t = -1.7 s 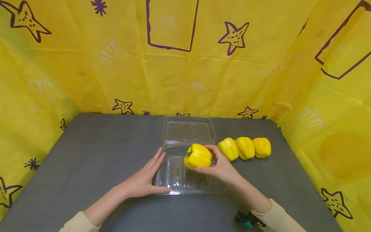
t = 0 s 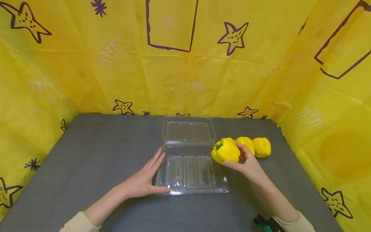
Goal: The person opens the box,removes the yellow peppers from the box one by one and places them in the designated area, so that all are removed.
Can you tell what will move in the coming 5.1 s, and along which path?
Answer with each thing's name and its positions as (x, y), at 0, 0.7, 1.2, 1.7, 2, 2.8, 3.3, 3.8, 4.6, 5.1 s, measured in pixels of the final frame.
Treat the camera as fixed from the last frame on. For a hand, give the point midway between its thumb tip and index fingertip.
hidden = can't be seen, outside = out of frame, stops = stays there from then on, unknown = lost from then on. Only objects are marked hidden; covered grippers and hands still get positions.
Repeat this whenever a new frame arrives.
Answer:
yellow bell pepper: (226, 151) (239, 149) (247, 148) (259, 146) (266, 146) (278, 144) (283, 145) (285, 146) (282, 149) (281, 150)
right hand: (228, 153) (240, 151) (250, 150) (260, 148) (267, 147) (278, 147) (284, 146) (285, 147) (280, 149) (278, 149)

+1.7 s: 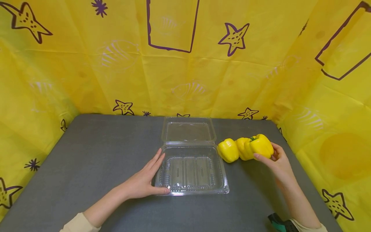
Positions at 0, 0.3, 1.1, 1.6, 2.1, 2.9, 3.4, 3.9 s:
yellow bell pepper: (260, 147) (266, 147) (279, 145) (284, 146) (285, 147) (282, 150) stops
right hand: (261, 149) (268, 148) (279, 148) (285, 147) (285, 148) (281, 150) stops

